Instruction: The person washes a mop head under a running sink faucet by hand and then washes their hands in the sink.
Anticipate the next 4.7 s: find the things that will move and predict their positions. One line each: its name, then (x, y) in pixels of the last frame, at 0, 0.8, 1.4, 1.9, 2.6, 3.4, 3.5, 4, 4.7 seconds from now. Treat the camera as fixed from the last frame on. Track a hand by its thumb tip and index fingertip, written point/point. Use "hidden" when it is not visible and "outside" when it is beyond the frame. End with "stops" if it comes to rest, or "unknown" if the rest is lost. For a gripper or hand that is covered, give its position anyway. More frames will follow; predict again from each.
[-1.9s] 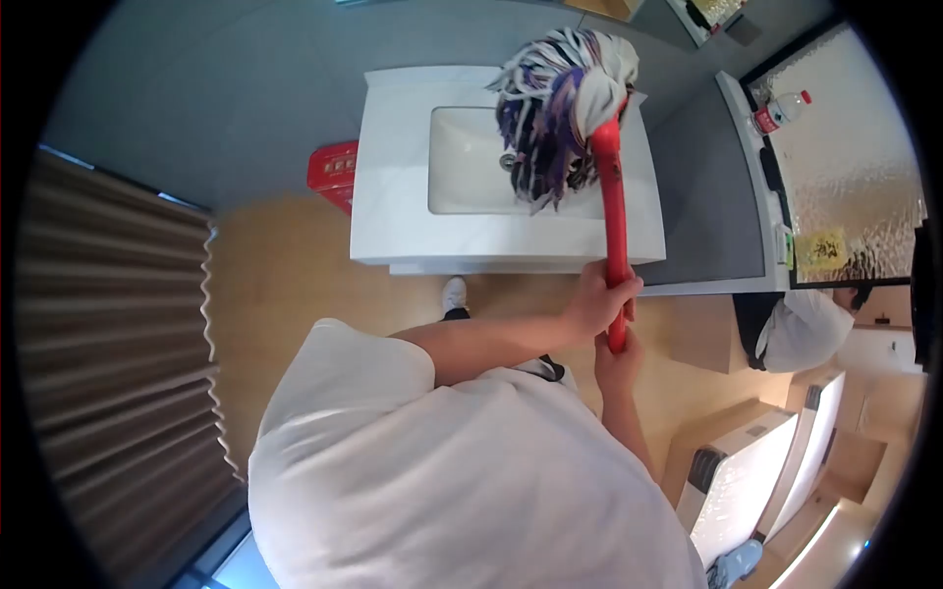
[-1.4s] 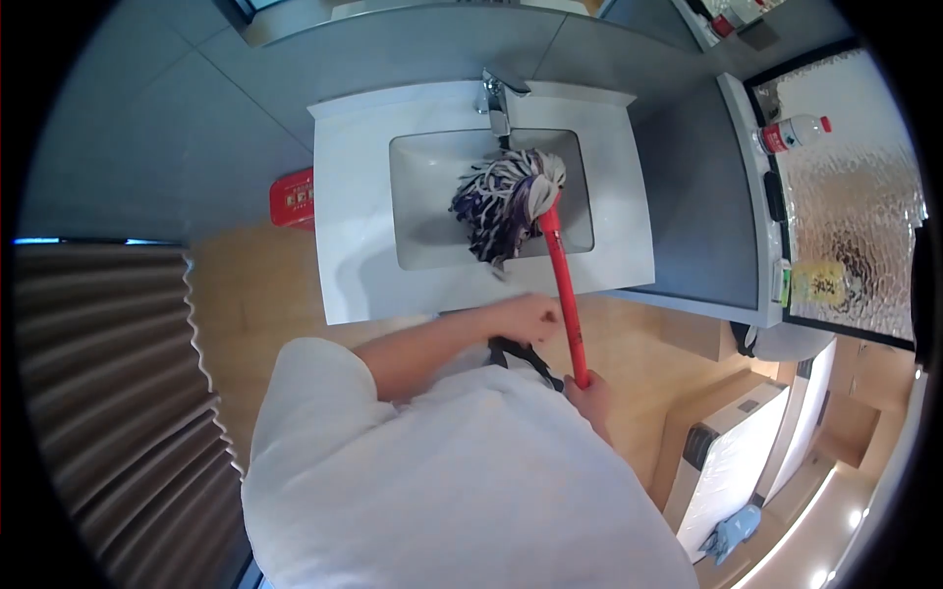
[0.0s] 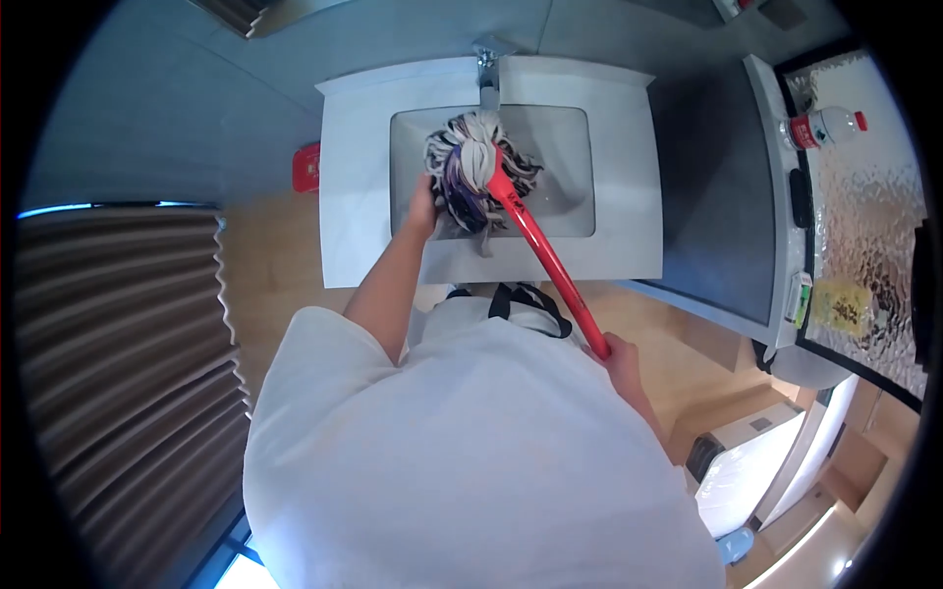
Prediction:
string mop with red handle: (501, 187) (546, 188) (548, 187) (549, 173) (542, 170) (543, 156) (544, 159) (543, 163) (538, 173)
left hand: (428, 173)/(438, 173) (476, 187)/(464, 153) (513, 167)/(507, 142) (512, 157)/(506, 136) (468, 177)/(465, 146) (476, 154)/(468, 134) (476, 154)/(467, 135) (471, 175)/(463, 163) (477, 218)/(473, 167)
right hand: (584, 349)/(597, 348) (624, 308)/(634, 310) (621, 315)/(629, 309) (609, 268)/(616, 256) (479, 168)/(475, 143) (476, 153)/(479, 131) (477, 153)/(480, 134) (484, 171)/(484, 159) (480, 212)/(472, 175)

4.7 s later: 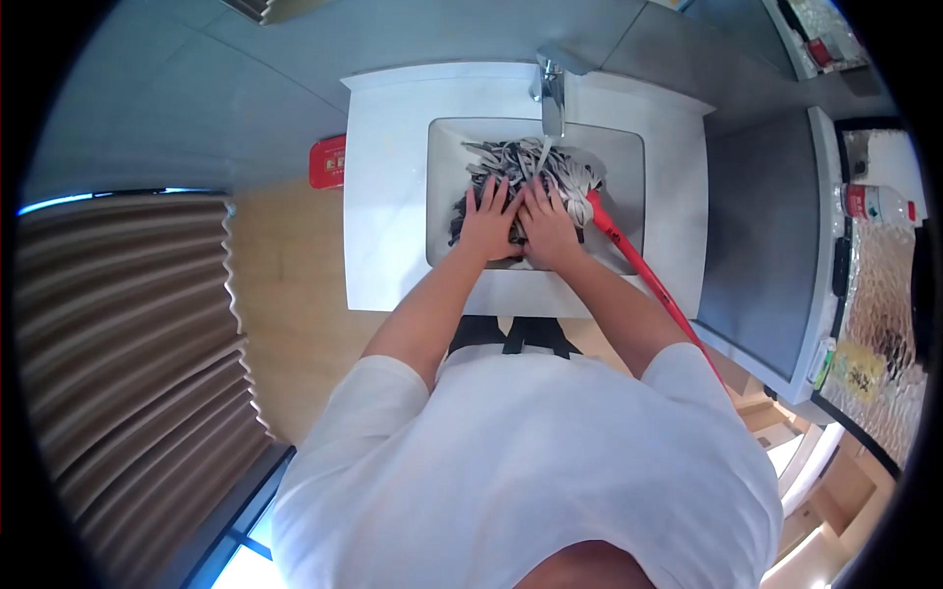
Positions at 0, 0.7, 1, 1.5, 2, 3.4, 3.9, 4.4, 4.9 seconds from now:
string mop with red handle: (592, 206) (598, 181) (599, 179) (605, 200) (614, 217) (619, 219) (619, 223) (615, 217) (616, 214)
left hand: (522, 246)/(523, 191) (523, 208)/(522, 169) (520, 195)/(521, 164) (540, 221)/(522, 202) (546, 233)/(532, 180) (537, 242)/(527, 196) (532, 252)/(533, 197) (520, 226)/(522, 198) (521, 221)/(525, 194)
right hand: (527, 242)/(521, 201) (529, 202)/(529, 171) (526, 185)/(531, 167) (539, 199)/(543, 193) (535, 223)/(531, 169) (542, 230)/(545, 199) (550, 255)/(541, 202) (542, 224)/(544, 194) (538, 219)/(543, 192)

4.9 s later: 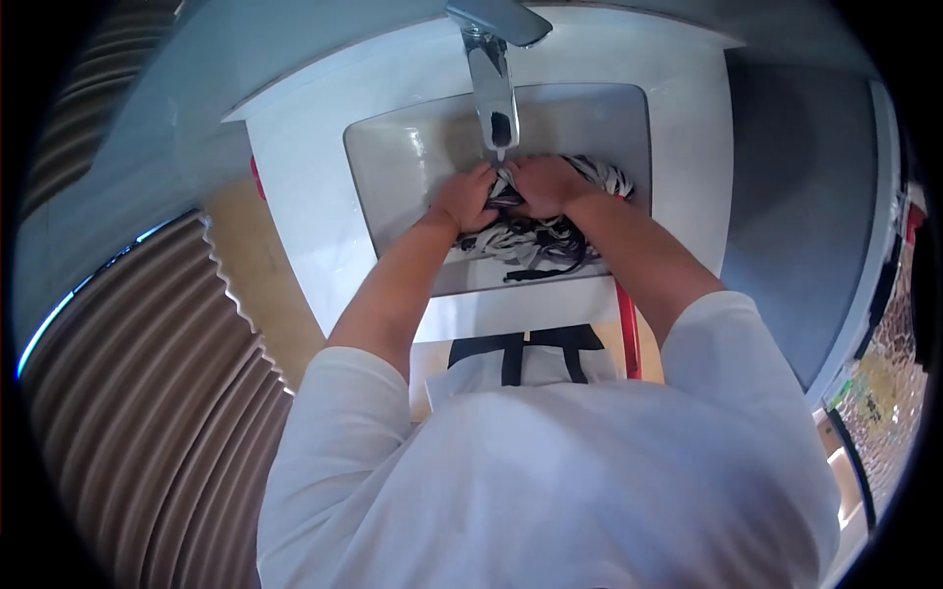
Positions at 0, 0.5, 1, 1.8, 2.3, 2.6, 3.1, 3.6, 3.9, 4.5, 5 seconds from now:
string mop with red handle: (614, 188) (616, 206) (612, 206) (608, 182) (609, 198) (602, 212) (652, 259) (671, 315) (669, 311) (684, 307) (635, 302)
left hand: (493, 211)/(493, 174) (502, 249)/(489, 183) (506, 255)/(490, 189) (502, 220)/(486, 172) (504, 246)/(474, 186) (481, 260)/(462, 219) (493, 265)/(478, 213) (499, 190)/(504, 149) (491, 192)/(489, 158) (499, 194)/(496, 160) (456, 212)/(477, 202)
right hand: (513, 211)/(514, 169) (534, 256)/(507, 182) (532, 240)/(515, 184) (520, 195)/(511, 165) (618, 267)/(614, 238) (635, 254)/(640, 234) (676, 343)/(691, 325) (676, 377)/(693, 364) (671, 371)/(687, 356) (690, 371)/(705, 355) (660, 382)/(682, 356)

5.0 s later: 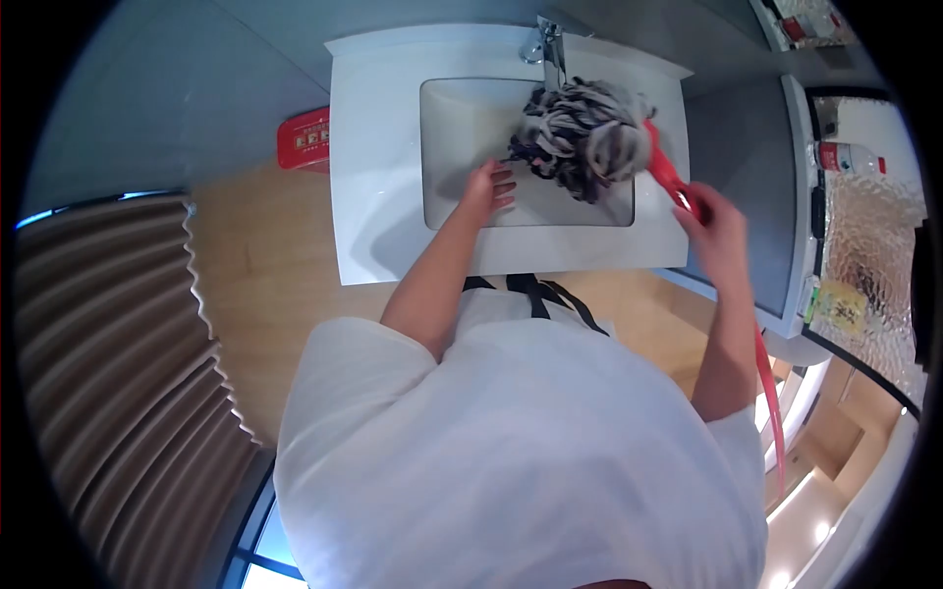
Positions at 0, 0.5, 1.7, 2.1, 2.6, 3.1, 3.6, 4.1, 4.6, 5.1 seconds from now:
string mop with red handle: (653, 153) (562, 160) (670, 268) (640, 248) (638, 164) (609, 163) (554, 158) (591, 146) (622, 199) (610, 148)
left hand: (495, 162)/(506, 165) (552, 184)/(552, 127) (573, 224)/(579, 183) (552, 144)/(581, 154) (551, 127)/(582, 113) (532, 146)/(509, 125) (547, 134)/(545, 116) (550, 135)/(543, 112) (544, 157)/(521, 132) (544, 163)/(543, 130)
right hand: (681, 211)/(689, 190) (605, 186)/(599, 177) (821, 498)/(813, 484) outside/(810, 577) unknown

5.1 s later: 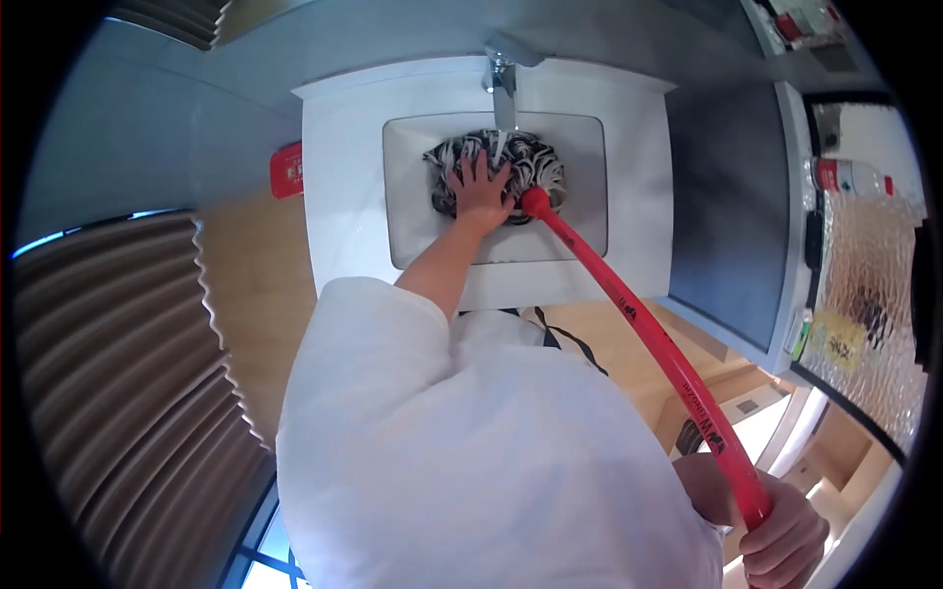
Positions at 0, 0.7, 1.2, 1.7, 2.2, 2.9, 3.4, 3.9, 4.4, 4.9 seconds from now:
string mop with red handle: (535, 203) (499, 163) (546, 253) (564, 296) (535, 151) (524, 185) (558, 283) (544, 201) (522, 137) (533, 176)
left hand: (509, 197)/(507, 164) (504, 159)/(491, 140) (493, 213)/(457, 198) (511, 230)/(503, 186) (520, 177)/(503, 149) (518, 163)/(493, 148) (490, 255)/(483, 202) (516, 212)/(533, 161) (509, 189)/(515, 153) (521, 175)/(495, 145)
right hand: outside (688, 567)/(721, 518) outside/(763, 588) unknown

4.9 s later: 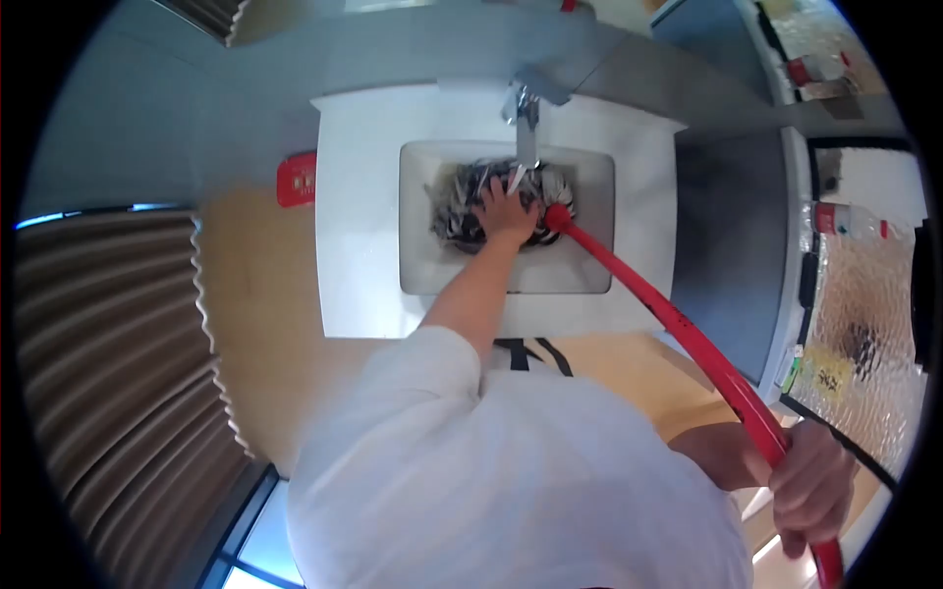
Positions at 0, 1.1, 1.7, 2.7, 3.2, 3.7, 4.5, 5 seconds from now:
string mop with red handle: (558, 218) (507, 216) (498, 169) (570, 345) (632, 381) (642, 362) (546, 294) (525, 198)
left hand: (534, 207)/(511, 176) (493, 247)/(468, 192) (492, 210)/(471, 174) (515, 222)/(536, 209) (549, 229)/(583, 200) (557, 243)/(593, 207) (499, 242)/(498, 194) (499, 225)/(509, 179)

